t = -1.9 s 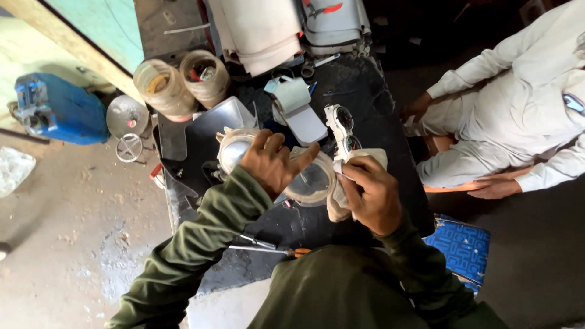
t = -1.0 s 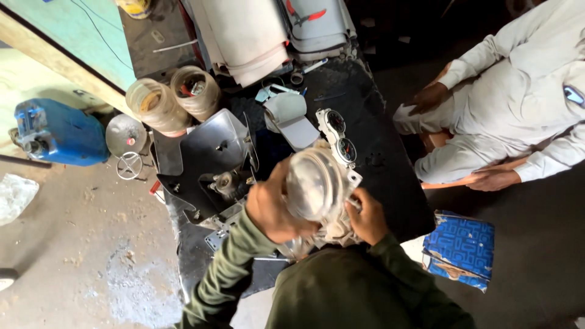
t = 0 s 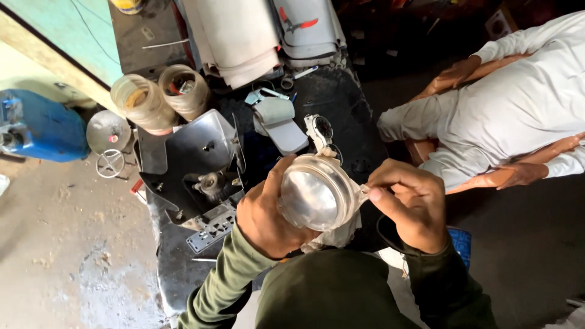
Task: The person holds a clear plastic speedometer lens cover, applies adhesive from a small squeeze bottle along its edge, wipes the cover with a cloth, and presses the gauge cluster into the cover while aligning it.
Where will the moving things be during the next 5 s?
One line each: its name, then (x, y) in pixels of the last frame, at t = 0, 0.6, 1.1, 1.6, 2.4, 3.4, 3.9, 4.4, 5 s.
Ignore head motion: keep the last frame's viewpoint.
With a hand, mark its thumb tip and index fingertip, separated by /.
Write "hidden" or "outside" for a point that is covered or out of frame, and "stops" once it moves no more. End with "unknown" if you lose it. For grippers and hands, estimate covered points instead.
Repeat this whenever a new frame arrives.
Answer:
clear plastic twin lens cover: (318, 194) (320, 208) (313, 192) (337, 184) (360, 206) (373, 200) (380, 188) (397, 188) (422, 181)
left hand: (323, 227)/(291, 155) (339, 241)/(313, 171) (326, 180)/(307, 170) (307, 199)/(306, 182) (364, 228)/(352, 213) (364, 229)/(357, 212) (399, 223)/(385, 201) (403, 223)/(398, 203) (371, 225)/(368, 212)
right hand: (374, 194)/(370, 193) (384, 197)/(374, 183) (350, 251)/(354, 193) (396, 206)/(391, 175) (435, 184)/(405, 170) (454, 184)/(415, 156) (432, 157)/(400, 168) (450, 165)/(416, 166) (483, 166)/(447, 158)

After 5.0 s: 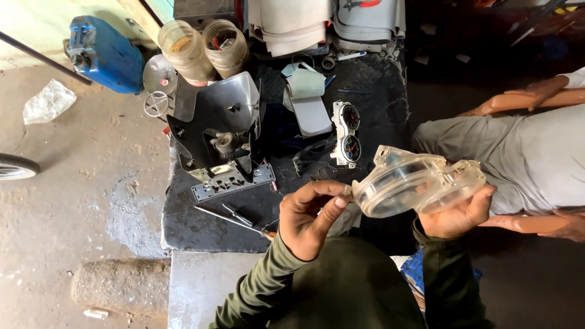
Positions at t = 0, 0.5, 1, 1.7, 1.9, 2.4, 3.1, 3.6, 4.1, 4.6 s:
clear plastic twin lens cover: (416, 183) (409, 181) (363, 184) (344, 181) (337, 187) (327, 189) (320, 184) (307, 182) (282, 178) (295, 180)
white wiping cloth: (346, 219) (346, 219) (346, 219) (346, 219) (346, 219) (346, 219) (346, 219) (340, 235) (351, 218) (360, 254)
left hand: (342, 203)/(345, 190) (329, 188)/(336, 180) (326, 199)/(332, 172) (343, 204)/(343, 186) (338, 208)/(337, 195) (325, 208)/(325, 198) (314, 201)/(327, 183) (289, 196)/(308, 167) (269, 174)/(288, 161) (305, 191)/(300, 194)
right hand: (493, 192)/(458, 172) (488, 194)/(458, 188) (432, 194)/(421, 189) (420, 183)/(402, 190) (423, 198)/(396, 186) (359, 233)/(413, 176) (348, 224)/(412, 195) (349, 203)/(356, 185) (368, 204)/(366, 202) (351, 205)/(349, 197)

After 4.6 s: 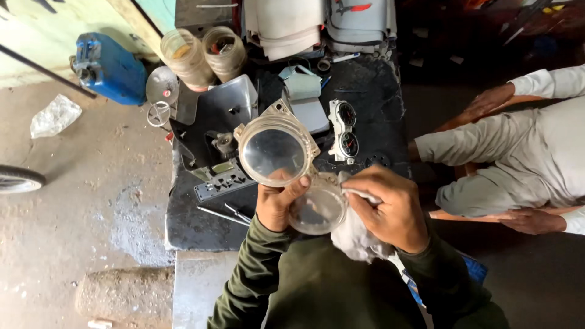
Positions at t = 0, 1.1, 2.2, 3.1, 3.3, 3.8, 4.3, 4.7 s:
clear plastic twin lens cover: (294, 172) (283, 154) (278, 149) (286, 149) (285, 151) (279, 163) (275, 165) (269, 164)
white wiping cloth: (358, 233) (362, 229) (349, 206) (368, 217) (384, 215) (375, 225) stops
left hand: (303, 181)/(299, 186) (288, 160)/(292, 163) (271, 140)/(281, 150) (262, 137)/(291, 127) (266, 140)/(296, 129) (280, 171)/(291, 160) (277, 177)/(281, 155) (263, 175)/(277, 146)
right hand: (348, 191)/(346, 183) (367, 186)/(374, 177) (354, 175)/(359, 168) (401, 203)/(413, 194) (422, 201)/(429, 196) (377, 190)/(378, 180) (373, 206)/(385, 199) (361, 220)/(371, 220)

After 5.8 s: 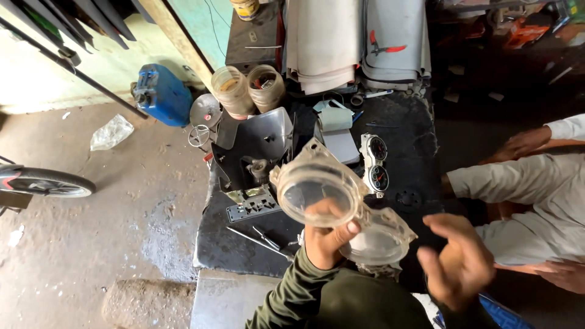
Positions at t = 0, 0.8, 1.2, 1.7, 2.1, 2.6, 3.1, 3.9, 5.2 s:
clear plastic twin lens cover: (344, 209) (321, 211) (336, 200) (361, 210) (382, 220) (425, 203) (461, 169) (460, 165) (376, 236)
twin-dial gauge cluster: (376, 164) (376, 164) (376, 164) (376, 164) (376, 164) (376, 164) (368, 175) (359, 178) (380, 245)
left hand: (353, 227)/(348, 227) (305, 215)/(324, 210) (316, 203)/(332, 202) (362, 226)/(363, 220) (370, 233)/(370, 229) (365, 185)/(365, 186) (378, 212)/(353, 186) (352, 199)/(348, 187) (342, 264)/(361, 233)
right hand: (420, 246)/(433, 222) (312, 275)/(341, 268) (311, 257)/(337, 244) (336, 243)/(366, 215) (366, 240)/(376, 218) (428, 216)/(422, 193) (466, 182)/(452, 157) (462, 175)/(453, 158) (400, 238)/(378, 211)

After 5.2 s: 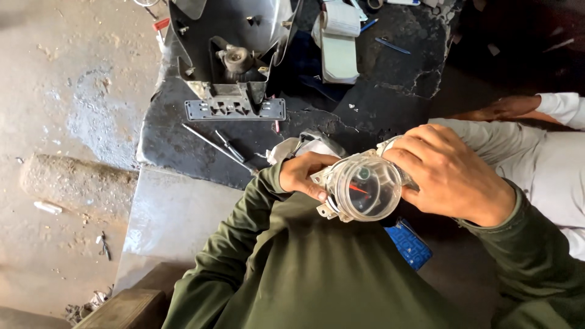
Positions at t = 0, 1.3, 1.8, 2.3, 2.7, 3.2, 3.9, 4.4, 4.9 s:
clear plastic twin lens cover: (373, 181) (373, 192) (376, 202) (370, 213) (364, 207) (376, 222) (373, 213) (369, 164) (345, 136)
white wiping cloth: (302, 149) (302, 149) (302, 149) (302, 149) (302, 149) (302, 149) (302, 149) (310, 150) (319, 151)
twin-dial gauge cluster: (367, 186) (367, 195) (376, 202) (369, 212) (363, 200) (377, 204) (373, 204) (366, 163) (342, 133)
left hand: (325, 200)/(350, 169) (312, 214)/(355, 175) (294, 218)/(348, 184) (280, 221)/(342, 182) (325, 209)/(323, 163) (329, 235)/(333, 166) (347, 219)/(341, 173) (335, 162)/(321, 123) (328, 146)/(326, 108)
right hand: (398, 189)/(386, 155) (385, 197)/(376, 167) (486, 211)/(478, 130) (432, 223)/(419, 182) (411, 226)/(416, 175) (423, 246)/(431, 190) (416, 230)/(411, 190) (416, 180)/(397, 157) (400, 174)/(400, 134)

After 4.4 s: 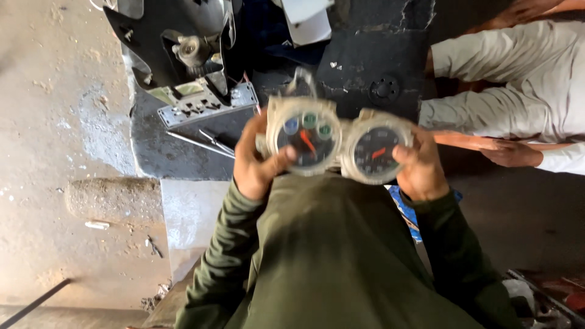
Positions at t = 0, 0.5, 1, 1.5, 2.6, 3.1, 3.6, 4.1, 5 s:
clear plastic twin lens cover: (340, 144) (299, 125) (256, 162) (262, 155) (310, 155) (310, 170) (304, 164) (258, 157) (298, 137)
white wiping cloth: (302, 138) (305, 136) (308, 134) (329, 121) stops
twin-dial gauge cluster: (340, 143) (300, 122) (256, 162) (262, 155) (310, 155) (310, 170) (304, 164) (258, 157) (298, 137)
left hand: (296, 155)/(281, 112) (281, 142)/(279, 96) (238, 167)/(246, 149) (246, 159)/(259, 148) (299, 148)/(297, 122) (304, 165)/(301, 137) (297, 161)/(294, 136) (245, 155)/(247, 133) (287, 133)/(285, 110)
right hand: (395, 151)/(377, 127) (362, 156)/(362, 106) (341, 154)/(341, 148) (323, 103)/(324, 101) (351, 155)/(355, 147) (353, 176)/(352, 169) (361, 174)/(348, 164) (349, 83)/(348, 75) (357, 94)/(354, 89)

